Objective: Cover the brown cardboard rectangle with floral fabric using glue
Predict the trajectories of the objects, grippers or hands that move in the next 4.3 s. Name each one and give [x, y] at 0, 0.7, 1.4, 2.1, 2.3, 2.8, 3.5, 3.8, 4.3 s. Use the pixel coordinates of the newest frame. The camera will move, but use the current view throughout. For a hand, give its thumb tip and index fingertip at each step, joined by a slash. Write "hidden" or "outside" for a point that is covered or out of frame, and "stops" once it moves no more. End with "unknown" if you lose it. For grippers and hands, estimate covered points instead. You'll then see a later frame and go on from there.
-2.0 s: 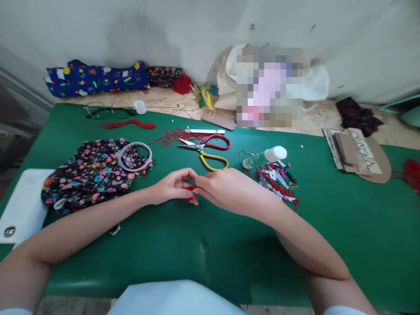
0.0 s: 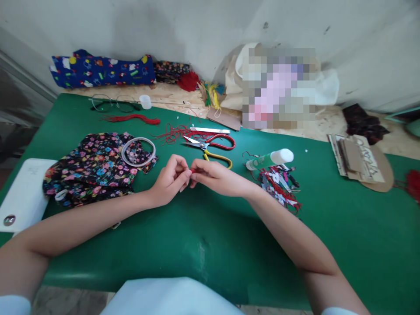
small red tassel: [192, 172] [182, 160] [184, 160] [181, 160] stops
white tape roll: [138, 152] [138, 152] [138, 152] [131, 151] [113, 143] [72, 131] [67, 134] stops
black floral fabric: [94, 168] [94, 168] [94, 168] [94, 168] [109, 186] [110, 176] [117, 203] [122, 206] [123, 198]
left hand: [191, 169]/[185, 168] [183, 158]/[182, 158] [181, 177]/[185, 171] [139, 157]/[137, 165] [109, 138]/[112, 153] [76, 137]/[80, 137] [130, 181]/[129, 181] [137, 181]/[137, 184] [96, 169]/[107, 168]
right hand: [191, 174]/[194, 179] [194, 159]/[197, 162] [194, 163]/[194, 153] [145, 180]/[139, 166] [137, 169]/[134, 148] [140, 156]/[136, 140] [170, 229]/[171, 239] [181, 221]/[179, 214] [176, 217]/[171, 203]

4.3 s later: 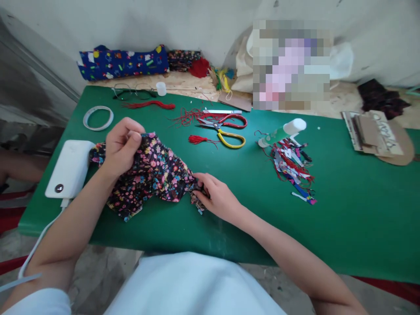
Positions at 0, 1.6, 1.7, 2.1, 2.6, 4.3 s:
black floral fabric: [148, 174] [143, 167] [142, 167] [168, 188] [174, 197] [170, 193]
left hand: [140, 131]/[142, 138] [44, 107]/[61, 71] unknown
right hand: [196, 189]/[191, 177] [219, 187]/[223, 183] [221, 186]/[225, 184] [240, 165]/[235, 161] [218, 176]/[214, 161] [216, 219]/[221, 222]

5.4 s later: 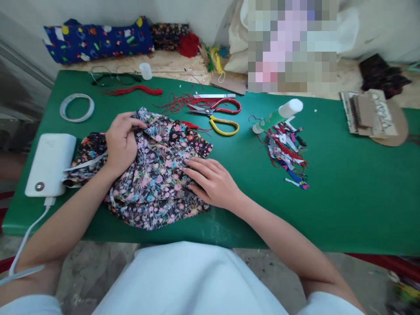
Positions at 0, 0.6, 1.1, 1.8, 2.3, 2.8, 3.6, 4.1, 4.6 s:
black floral fabric: [156, 173] [158, 193] [136, 161] stops
brown cardboard rectangle: [228, 83] [228, 83] [218, 82] [201, 104] [162, 149] [163, 150] [178, 172] [180, 169] [174, 169]
red and yellow scissors: [212, 113] [212, 113] [212, 113] [212, 113] [209, 115] [213, 120] [215, 149] [216, 150] [208, 150]
left hand: [136, 126]/[145, 124] [175, 169]/[181, 148] [183, 192]/[195, 170] [180, 175]/[186, 152] [165, 144]/[168, 150] [167, 155]/[171, 148] [181, 180]/[192, 171] [178, 187]/[194, 168] [174, 177]/[192, 183]
right hand: [189, 185]/[183, 171] [195, 167]/[191, 152] [226, 92]/[224, 84] [207, 112]/[210, 113] [222, 124]/[216, 116] [228, 125]/[225, 117] [190, 156]/[199, 152] [193, 157]/[200, 152] [187, 159]/[201, 152]

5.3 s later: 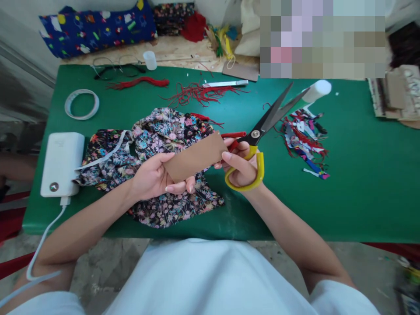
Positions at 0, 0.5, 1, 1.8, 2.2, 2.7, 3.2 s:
brown cardboard rectangle: [196, 158] [197, 158] [198, 186] [178, 160] [176, 159] stops
red and yellow scissors: [253, 139] [245, 148] [214, 158] [214, 160] [213, 160] [215, 161] [215, 163]
left hand: [180, 153]/[200, 170] [181, 155]/[203, 172] [199, 184]/[195, 191] [178, 163]/[190, 160] [173, 161]/[182, 156] [167, 163]/[175, 162] [166, 163]/[176, 164]
right hand: [222, 153]/[221, 146] [209, 164]/[214, 144] [195, 174]/[203, 166] [204, 173]/[224, 166] [205, 171]/[219, 162] [210, 169]/[224, 162] [210, 170]/[231, 168]

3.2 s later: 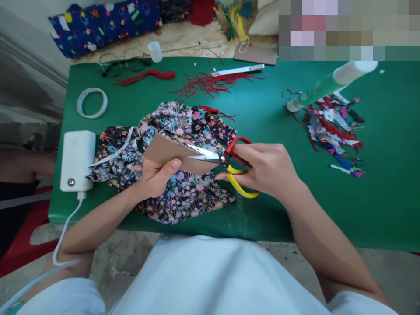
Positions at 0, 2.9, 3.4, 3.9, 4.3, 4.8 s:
brown cardboard rectangle: [180, 155] [254, 141] [249, 145] [249, 142] [249, 140] [253, 150]
red and yellow scissors: [225, 159] [275, 157] [272, 156] [269, 156] [271, 155] [274, 152]
left hand: [172, 160]/[183, 161] [268, 126]/[259, 144] [258, 131]/[252, 145] [261, 128]/[250, 143] [262, 127]/[252, 137] [265, 134]/[257, 146]
right hand: [219, 167]/[242, 164] [289, 162]/[257, 178] [282, 162]/[263, 180] [271, 162]/[260, 181] [277, 159]/[261, 181] [287, 152]/[265, 183]

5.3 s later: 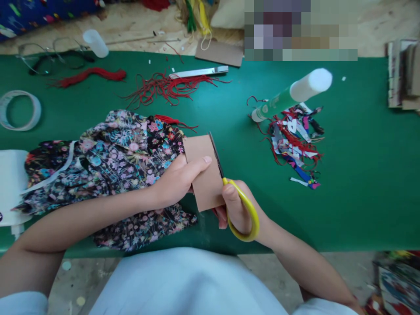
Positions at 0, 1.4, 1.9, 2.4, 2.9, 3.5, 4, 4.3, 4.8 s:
brown cardboard rectangle: [204, 172] [203, 188] [198, 199] [202, 192] [209, 165] [222, 150] [221, 149] [223, 146] [223, 153]
red and yellow scissors: [223, 178] [252, 155] [257, 157] [273, 140] [253, 143] [281, 137] [286, 138] [282, 142] [275, 147]
left hand: [214, 157]/[213, 166] [216, 182]/[214, 186] [216, 198]/[191, 196] [215, 192]/[206, 189] [211, 175]/[210, 170] [217, 166]/[219, 161] [220, 170]/[213, 173] [218, 158]/[219, 165] [219, 156]/[215, 167]
right hand: [224, 183]/[219, 210] [223, 173]/[233, 181] [210, 173]/[237, 174] [226, 157]/[247, 161] [221, 162]/[234, 166] [233, 156]/[250, 159] [236, 155]/[251, 159] [231, 156]/[247, 161] [235, 162]/[242, 164]

